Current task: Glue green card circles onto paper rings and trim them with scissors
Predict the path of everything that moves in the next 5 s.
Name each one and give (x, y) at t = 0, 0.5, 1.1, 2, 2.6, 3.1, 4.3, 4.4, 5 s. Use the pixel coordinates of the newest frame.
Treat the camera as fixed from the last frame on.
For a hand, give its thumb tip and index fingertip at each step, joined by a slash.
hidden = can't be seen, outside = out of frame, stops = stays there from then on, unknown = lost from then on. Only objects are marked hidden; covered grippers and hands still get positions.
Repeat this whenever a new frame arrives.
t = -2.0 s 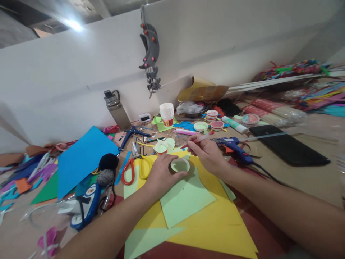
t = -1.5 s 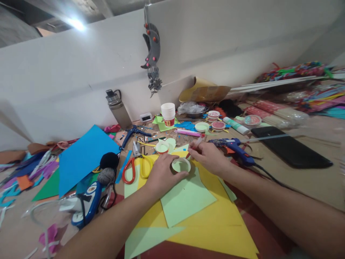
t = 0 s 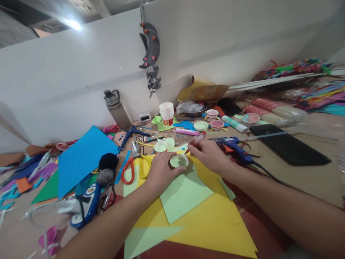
red and clear pen: (196, 142) (194, 144) (195, 145) (196, 150) (198, 147) (198, 153) (186, 137) (184, 137) (182, 139)
right hand: (188, 145)/(190, 152) (188, 147)/(189, 153) (189, 150)/(191, 157) (192, 155)/(194, 161) (193, 153)/(194, 158) (193, 159)/(194, 162) (180, 141)/(182, 148) (179, 141)/(181, 147) (176, 144)/(178, 149)

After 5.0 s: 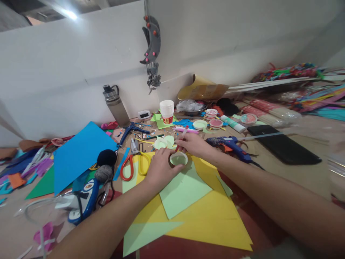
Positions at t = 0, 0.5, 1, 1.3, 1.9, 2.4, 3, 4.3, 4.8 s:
red and white paper ring: (178, 160) (178, 160) (178, 160) (178, 160) (177, 159) (177, 157) (176, 160) (164, 160) (157, 156)
red and clear pen: (182, 137) (182, 136) (188, 136) (187, 134) (189, 134) (189, 133) (190, 126) (182, 148) (180, 174)
small light green card sheet: (183, 186) (183, 186) (183, 186) (183, 186) (183, 186) (183, 186) (183, 186) (179, 166) (178, 158)
left hand: (182, 165)/(176, 155) (182, 164)/(176, 156) (183, 164)/(176, 156) (183, 164)/(176, 155) (183, 161)/(173, 149) (180, 163)/(175, 148) (182, 177)/(175, 152) (170, 170)/(163, 151) (162, 161)/(160, 150)
right hand: (176, 142)/(178, 147) (177, 143)/(179, 148) (182, 141)/(185, 147) (182, 138)/(184, 145) (183, 137)/(184, 144) (184, 135)/(182, 143) (183, 129)/(181, 137) (178, 150)/(174, 150) (180, 174)/(169, 172)

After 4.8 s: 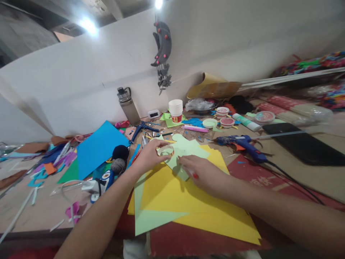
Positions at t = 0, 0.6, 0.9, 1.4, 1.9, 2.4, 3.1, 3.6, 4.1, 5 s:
red and white paper ring: (165, 151) (163, 149) (171, 155) (178, 162) (179, 162) stops
red and clear pen: (188, 168) (196, 167) (204, 174) (206, 155) (207, 154) (207, 154) (207, 155) (207, 154) (207, 154) (189, 159)
small light green card sheet: (187, 154) (187, 155) (187, 156) (193, 159) (191, 158) stops
left hand: (171, 155)/(169, 145) (170, 154)/(168, 144) (174, 161)/(173, 147) (184, 170)/(182, 152) (183, 169)/(180, 156) (184, 171)/(180, 156) (178, 160)/(176, 153) (178, 172)/(178, 172) (179, 171)/(178, 173) (177, 181)/(175, 159)
right hand: (188, 169)/(178, 166) (191, 167)/(181, 167) (198, 174)/(187, 176) (196, 154)/(193, 158) (197, 153)/(193, 156) (197, 153)/(193, 157) (196, 154)/(194, 156) (196, 153)/(194, 156) (196, 153)/(194, 156) (180, 170)/(177, 156)

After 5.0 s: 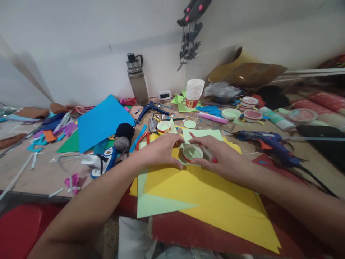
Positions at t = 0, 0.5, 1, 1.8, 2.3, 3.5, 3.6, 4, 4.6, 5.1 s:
red and clear pen: (204, 148) (203, 149) (203, 149) (202, 149) (202, 148) (202, 150) (203, 147) (221, 126) (198, 128) (195, 126)
left hand: (185, 169)/(185, 146) (185, 168)/(185, 147) (192, 167)/(191, 156) (191, 161)/(193, 164) (191, 161)/(192, 165) (192, 161)/(195, 162) (192, 161)/(195, 162) (191, 160)/(192, 162) stops
right hand: (191, 158)/(188, 142) (191, 159)/(188, 145) (192, 159)/(189, 144) (191, 159)/(188, 144) (190, 161)/(187, 143) (189, 161)/(187, 140) (192, 156)/(189, 138) (210, 121)/(204, 133) (192, 124)/(197, 134) (187, 126)/(192, 136)

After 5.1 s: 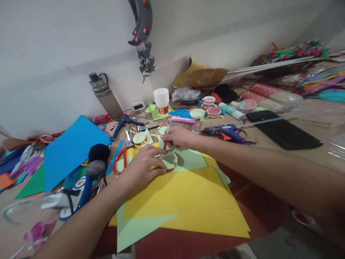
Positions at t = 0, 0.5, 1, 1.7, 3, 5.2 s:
red and white paper ring: (168, 161) (168, 162) (169, 162) (166, 164) (157, 150) (147, 137)
red and clear pen: (167, 135) (174, 136) (184, 142) (188, 158) (197, 146) (169, 134)
blue hot glue gun: (230, 133) (230, 133) (230, 133) (230, 133) (230, 133) (227, 104)
left hand: (167, 168)/(168, 173) (167, 169)/(168, 173) (167, 168)/(167, 173) (168, 169)/(169, 172) (157, 154)/(159, 154) (149, 137)/(151, 133)
right hand: (160, 136)/(166, 145) (168, 136)/(174, 144) (178, 141)/(184, 151) (180, 159)/(186, 170) (187, 146)/(187, 153) (220, 117)/(221, 115)

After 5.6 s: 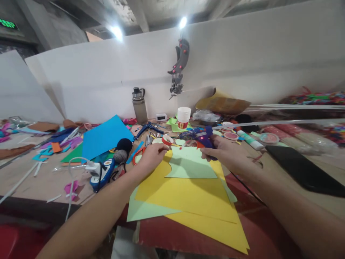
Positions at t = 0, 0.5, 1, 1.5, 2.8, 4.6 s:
blue hot glue gun: (203, 137) (201, 146) (199, 153) (199, 153) (204, 152) hidden
left hand: (165, 150)/(170, 151) (170, 158)/(174, 159) stops

